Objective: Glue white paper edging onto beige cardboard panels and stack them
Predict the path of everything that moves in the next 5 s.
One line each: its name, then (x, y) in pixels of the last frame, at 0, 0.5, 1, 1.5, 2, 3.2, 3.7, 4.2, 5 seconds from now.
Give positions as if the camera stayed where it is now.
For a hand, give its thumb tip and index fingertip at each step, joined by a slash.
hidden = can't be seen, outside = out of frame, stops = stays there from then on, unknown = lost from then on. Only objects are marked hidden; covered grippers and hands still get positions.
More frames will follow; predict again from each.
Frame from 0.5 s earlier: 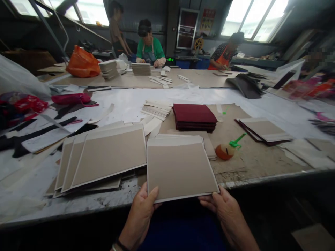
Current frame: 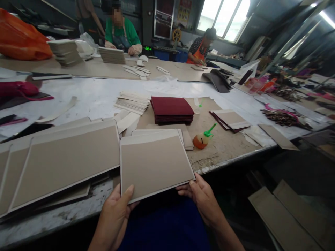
beige panel with white edging: (154, 164) (155, 165) (157, 164) (159, 164) (156, 165) (158, 161) (160, 157) stops
left hand: (138, 183)/(136, 175) (138, 182)/(135, 174) (125, 181)/(137, 174) (129, 182)/(137, 176) (130, 183)/(135, 177) (127, 182)/(136, 174) (137, 175)/(137, 183) (159, 182)/(160, 166) (161, 179)/(172, 166)
right hand: (188, 179)/(183, 176) (186, 177)/(182, 172) (183, 174)/(184, 173) (183, 173)/(184, 173) (186, 174)/(185, 174) (183, 175)/(185, 176) (186, 166)/(187, 168) (186, 167)/(186, 167) (190, 165)/(194, 169)

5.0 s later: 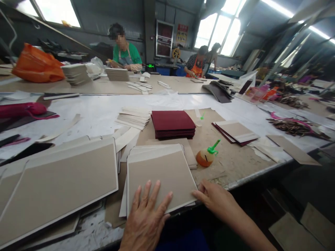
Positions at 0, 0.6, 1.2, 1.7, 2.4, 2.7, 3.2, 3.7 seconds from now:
left hand: (160, 208)/(172, 192) (167, 213)/(170, 194) (166, 216)/(168, 195) (167, 215)/(167, 194) (166, 215)/(167, 195) (166, 214)/(168, 194) (118, 224)/(123, 222) (132, 224)/(130, 222)
right hand: (193, 188)/(199, 194) (184, 168)/(184, 162) (176, 152)/(178, 151) (151, 159)/(153, 161) (142, 157)/(147, 157) stops

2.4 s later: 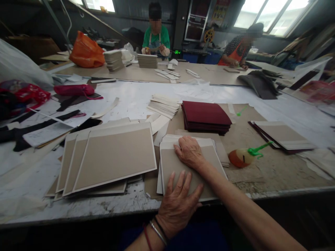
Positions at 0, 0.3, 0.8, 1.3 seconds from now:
left hand: (199, 203)/(202, 186) (199, 203)/(202, 185) (162, 198)/(163, 197) (171, 202)/(168, 200)

